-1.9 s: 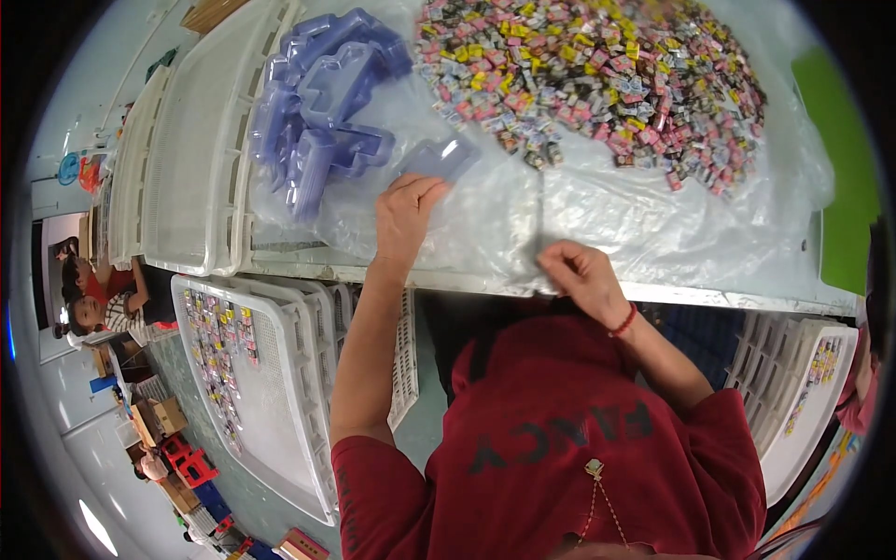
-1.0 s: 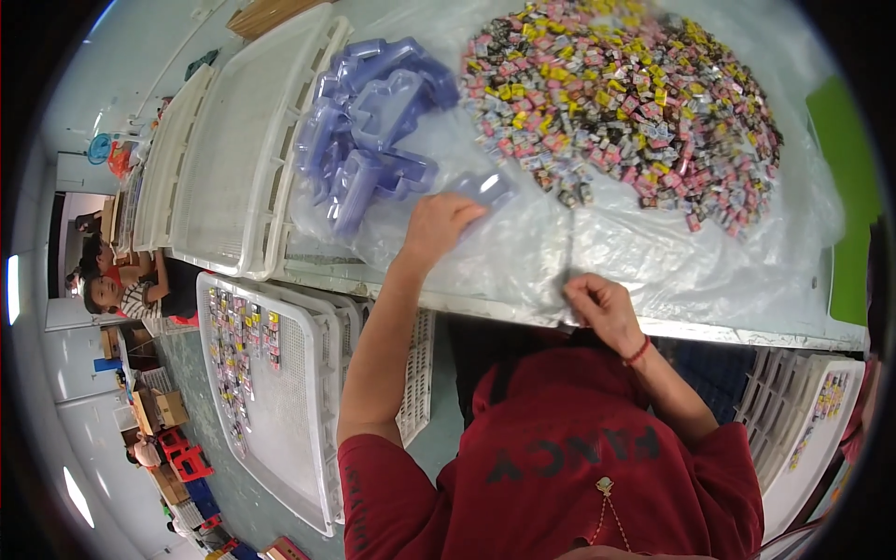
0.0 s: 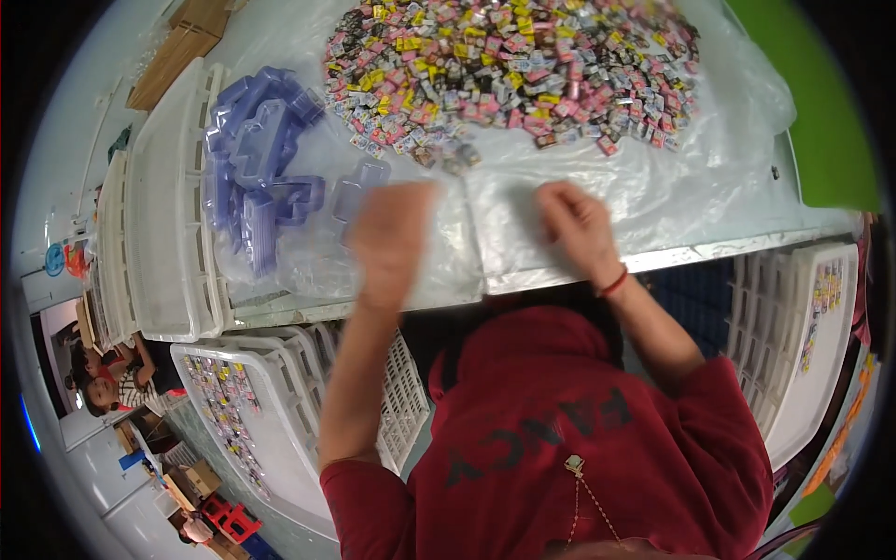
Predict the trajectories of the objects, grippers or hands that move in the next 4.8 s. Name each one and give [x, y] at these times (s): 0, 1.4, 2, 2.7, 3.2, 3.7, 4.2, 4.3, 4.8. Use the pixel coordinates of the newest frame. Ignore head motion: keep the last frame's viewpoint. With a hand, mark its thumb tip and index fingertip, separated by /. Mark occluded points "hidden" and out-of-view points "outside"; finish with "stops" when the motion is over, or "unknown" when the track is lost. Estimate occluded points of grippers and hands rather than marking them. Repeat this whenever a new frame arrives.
small black cartoon tile: hidden [519, 218] [500, 218] stops
small pale blue cartoon tile: hidden hidden hidden hidden [474, 154] [541, 144] [535, 206] stops
left hand: [416, 206]/[423, 191] [499, 231]/[497, 216] [489, 240]/[490, 226] [435, 164]/[430, 152] [445, 170]/[439, 162] [446, 155]/[442, 137] [516, 223]/[525, 206] [517, 230]/[523, 214] [525, 223]/[528, 203]
right hand: [542, 202]/[535, 200] [526, 228]/[520, 209] [513, 240]/[509, 220] [462, 153]/[454, 135] [485, 158]/[477, 139] [545, 156]/[545, 134] [546, 213]/[541, 195] stops

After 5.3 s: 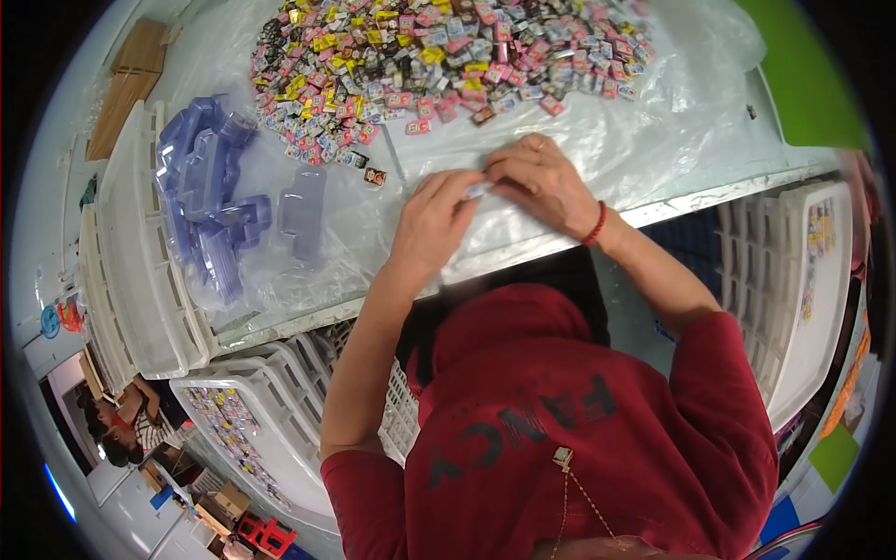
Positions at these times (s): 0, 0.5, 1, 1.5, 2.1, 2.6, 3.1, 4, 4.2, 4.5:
small yellow cartoon tile: hidden hidden hidden hidden hidden hidden hidden [575, 124] [570, 147] [559, 157]
small pink cartoon tile: hidden hidden hidden hidden [515, 164] [495, 189] [494, 192] [506, 194] stops
left hand: [469, 203]/[473, 177] [481, 193]/[474, 180] [460, 200]/[455, 187] [449, 140]/[449, 123] [501, 195]/[496, 178] [488, 208]/[486, 193] [488, 205]/[488, 191] [481, 208]/[464, 173] [479, 205]/[464, 173] [494, 224]/[476, 168]
right hand: [499, 190]/[496, 178] [497, 190]/[497, 177] [503, 199]/[495, 187] [482, 107]/[474, 88] [520, 171]/[516, 151] [508, 195]/[508, 188] [509, 157]/[503, 145] [568, 139]/[576, 127] [578, 155]/[583, 140] [565, 169]/[561, 151]

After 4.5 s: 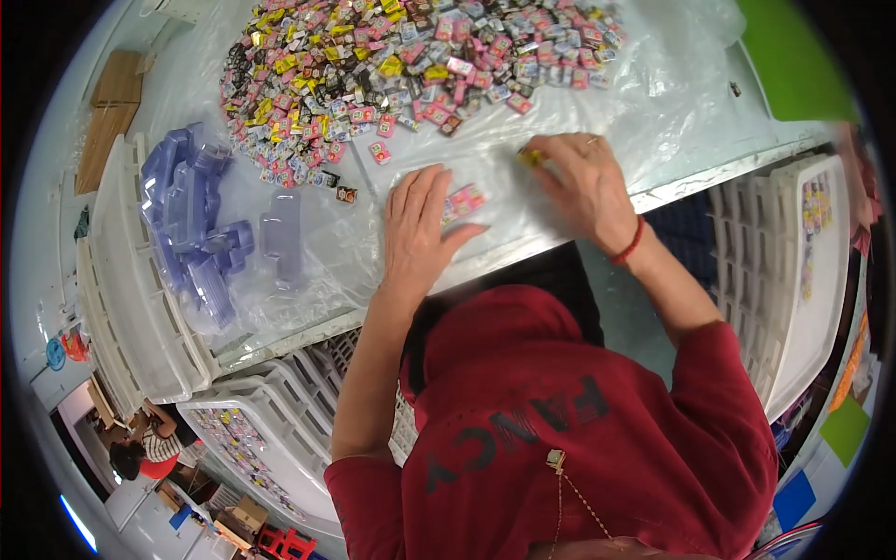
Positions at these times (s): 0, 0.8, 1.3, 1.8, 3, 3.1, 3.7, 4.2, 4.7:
small yellow cartoon tile: [532, 157] hidden hidden [495, 198] stops
small brown cartoon tile: hidden hidden hidden hidden [452, 148] [453, 149] [424, 149] [440, 194] [439, 194]
left hand: [473, 229]/[449, 175] [473, 226]/[475, 183] [479, 232]/[476, 181] [477, 248]/[466, 184] [444, 167]/[445, 140] [445, 161]/[452, 137] [433, 166]/[427, 150] [437, 212]/[434, 200] [434, 210]/[431, 197]
right hand: [540, 168]/[535, 150] [498, 204]/[484, 185] [496, 217]/[490, 182] [506, 134]/[498, 106] [547, 151]/[536, 125] [545, 155]/[531, 128] [518, 165]/[508, 140] [462, 203]/[455, 186] [462, 197]/[455, 184]

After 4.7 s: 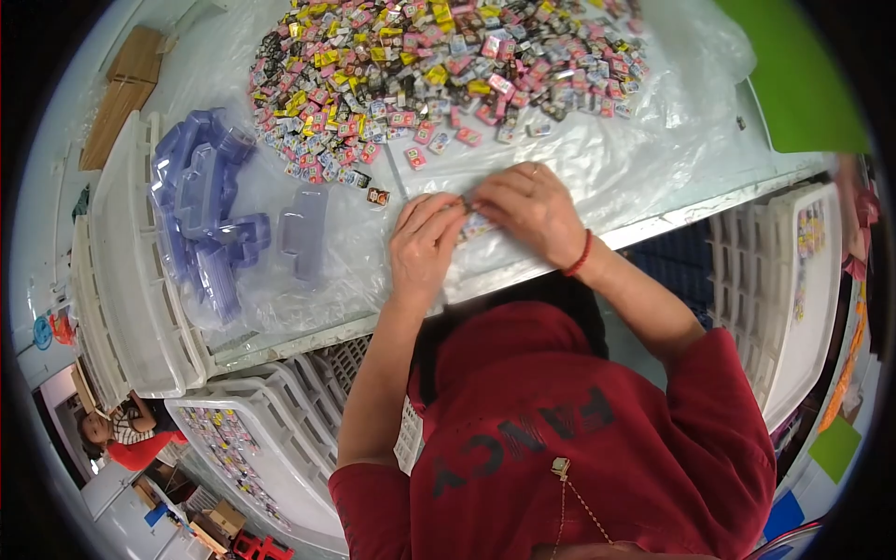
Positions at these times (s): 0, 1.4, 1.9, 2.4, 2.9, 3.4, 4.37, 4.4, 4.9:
small pale blue cartoon tile: hidden [488, 140] [493, 191] [481, 193] [484, 194] [487, 195] [479, 206] [479, 206] [511, 188]
left hand: [459, 220]/[457, 207] [487, 248]/[467, 197] [487, 248]/[476, 208] [485, 247]/[476, 207] [483, 246]/[476, 206] [482, 243]/[469, 203] [464, 215]/[463, 187] [467, 218]/[466, 190] [471, 233]/[460, 203]
right hand: [488, 209]/[483, 195] [492, 154]/[494, 135] [503, 195]/[498, 175] [500, 213]/[490, 199] [488, 196]/[484, 172] [495, 190]/[495, 182] [490, 227]/[475, 199] [489, 228]/[476, 198] [514, 212]/[501, 182]

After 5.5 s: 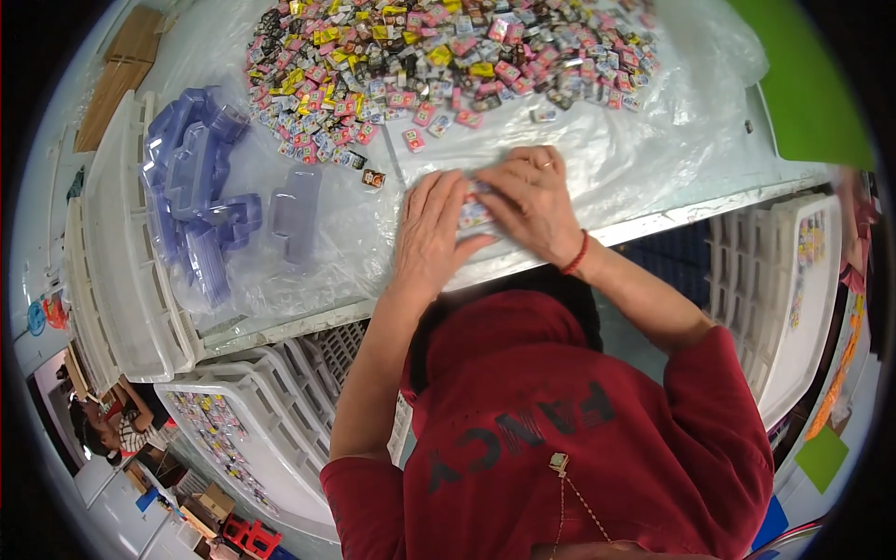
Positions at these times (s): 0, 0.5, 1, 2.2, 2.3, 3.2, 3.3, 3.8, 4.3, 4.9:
clear plastic blister tray: [477, 211] [477, 211] [478, 209] [478, 197] [480, 196] stops
small yellow cartoon tile: hidden hidden [522, 198] hidden hidden hidden hidden hidden [524, 179] hidden
small brown cartoon tile: hidden hidden [457, 191] [464, 175] stops
small black cartoon tile: hidden hidden [437, 220] [448, 210] [448, 209] [446, 205] [446, 205] [444, 207] [454, 203] [447, 209]
small pale blue cartoon tile: [479, 186] [484, 185] [485, 182] [490, 165] [491, 165] [493, 162] [493, 162] [491, 164] [489, 167] hidden
left hand: [484, 240]/[464, 182] [480, 239]/[463, 177] [419, 217]/[424, 215] [422, 211]/[421, 202] [424, 208]/[422, 203] [425, 204]/[421, 205] [425, 205]/[421, 205] [426, 212]/[427, 198] [441, 209]/[448, 193] [452, 223]/[439, 196]
right hand: [485, 199]/[482, 175] [519, 190]/[513, 153] [534, 185]/[527, 177] [479, 224]/[465, 208] [481, 221]/[465, 206] [483, 216]/[467, 206] [482, 217]/[466, 207] [476, 189]/[474, 199] [465, 221]/[459, 191] [477, 205]/[470, 178]

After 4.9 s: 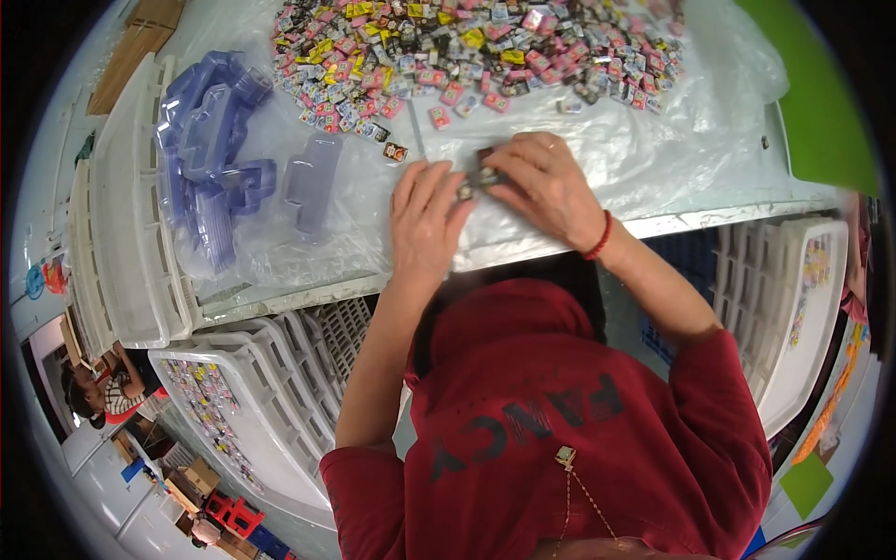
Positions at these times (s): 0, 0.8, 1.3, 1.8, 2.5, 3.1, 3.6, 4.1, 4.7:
clear plastic blister tray: [501, 172] [502, 174] [506, 177] [506, 177] [497, 154] [240, 384] [258, 365] [251, 362] [253, 359]
small yellow cartoon tile: hidden hidden hidden [551, 169] [542, 145] [236, 361] [252, 341] [244, 339] [244, 336]
small brown cartoon tile: [484, 155] [487, 154] [487, 158] [487, 158] [469, 137] [233, 392] [252, 373] stops
small black cartoon tile: [465, 189] [466, 189] [466, 186] [466, 186] [458, 171] [249, 407] [266, 390] stops
small black cartoon tile: hidden hidden [478, 183] [478, 183] [314, 330] [246, 403] [264, 384] stops
small pink cartoon tile: hidden hidden hidden [537, 171] [524, 149] [239, 371] [256, 352] [248, 348] [249, 346]
left hand: [468, 204]/[457, 176] [469, 207]/[457, 179] [478, 213]/[462, 171] [491, 203]/[467, 150] [426, 173]/[431, 170] [241, 414]/[242, 405] [258, 397]/[264, 394] [256, 397]/[262, 393] [255, 394]/[256, 392]
right hand: [496, 187]/[491, 159] [487, 197]/[478, 173] [506, 201]/[507, 154] [558, 170]/[564, 135] [553, 133]/[546, 132] [348, 236]/[347, 230] [376, 213]/[373, 209] [378, 216]/[376, 214] [379, 225]/[376, 220]

